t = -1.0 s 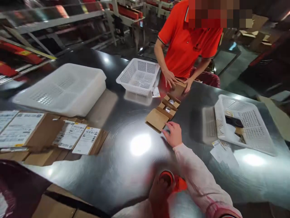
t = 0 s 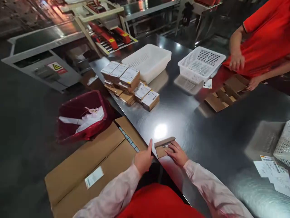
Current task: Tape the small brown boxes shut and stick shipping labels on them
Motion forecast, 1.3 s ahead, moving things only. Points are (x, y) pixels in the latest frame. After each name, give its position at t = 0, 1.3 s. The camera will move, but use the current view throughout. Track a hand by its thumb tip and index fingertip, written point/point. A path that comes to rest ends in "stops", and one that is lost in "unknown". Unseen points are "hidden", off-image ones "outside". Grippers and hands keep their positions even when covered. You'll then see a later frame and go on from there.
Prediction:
left hand: (154, 155)/(154, 139) (150, 172)/(155, 157)
right hand: (170, 152)/(165, 150) (167, 136)/(166, 133)

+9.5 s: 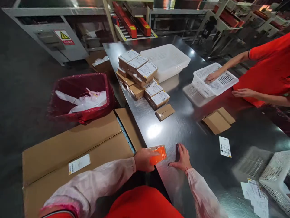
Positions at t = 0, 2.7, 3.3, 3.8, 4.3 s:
orange tape dispenser: (158, 154) (158, 169) (154, 167) (156, 165) (159, 163)
small brown box: (216, 123) (169, 156) (168, 156) (162, 160) (169, 153)
left hand: (153, 165)/(160, 156) (153, 183)/(158, 163) (146, 178)/(153, 164) unknown
right hand: (167, 162)/(175, 142) (171, 155)/(169, 154) (167, 156)/(169, 148) (158, 157)/(164, 149) (175, 147)/(175, 143)

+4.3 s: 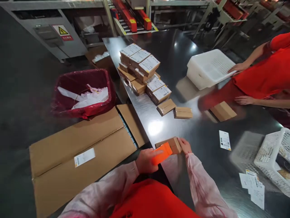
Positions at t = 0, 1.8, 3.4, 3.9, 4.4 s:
orange tape dispenser: (161, 154) (144, 156) hidden hidden (151, 165)
small brown box: (171, 146) (161, 148) (180, 127) (181, 124) (181, 124)
small brown box: (223, 111) (223, 111) (223, 111) (216, 117) (178, 152)
left hand: (154, 164)/(160, 152) (138, 168)/(144, 156) unknown
right hand: (177, 140)/(176, 136) (167, 152)/(163, 141) (184, 132)/(185, 118) (213, 119)/(216, 115) (180, 149)/(177, 147)

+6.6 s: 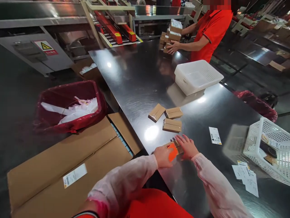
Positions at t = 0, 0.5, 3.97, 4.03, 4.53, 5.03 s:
orange tape dispenser: (172, 151) (128, 176) (204, 124) stops
small brown box: (174, 113) (174, 113) (168, 125) stops
small brown box: (179, 147) (155, 156) (188, 143) stops
strip of white shipping labels: (215, 136) (215, 136) (216, 138) (214, 142) (218, 149) (206, 150)
left hand: (171, 164)/(172, 152) (126, 186)/(132, 170) (179, 121)/(177, 117) (187, 123)/(185, 121) (219, 144)/(211, 144) unknown
right hand: (180, 159)/(174, 137) (160, 160)/(156, 148) (219, 146)/(216, 144) (219, 147)/(216, 145) (227, 157)/(220, 152) (215, 157)/(206, 150)

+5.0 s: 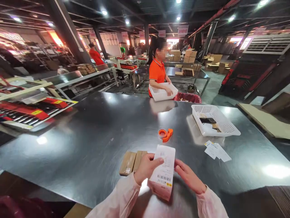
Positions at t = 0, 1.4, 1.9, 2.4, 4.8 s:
strip of white shipping labels: (163, 170) (161, 186) (161, 185) hidden (107, 209)
white shipping label: hidden (160, 185) (160, 184) hidden (147, 164)
right hand: (171, 169)/(167, 165) (165, 153)/(166, 154) (165, 151)/(166, 152) (158, 163)/(158, 154) (136, 172)/(128, 183)

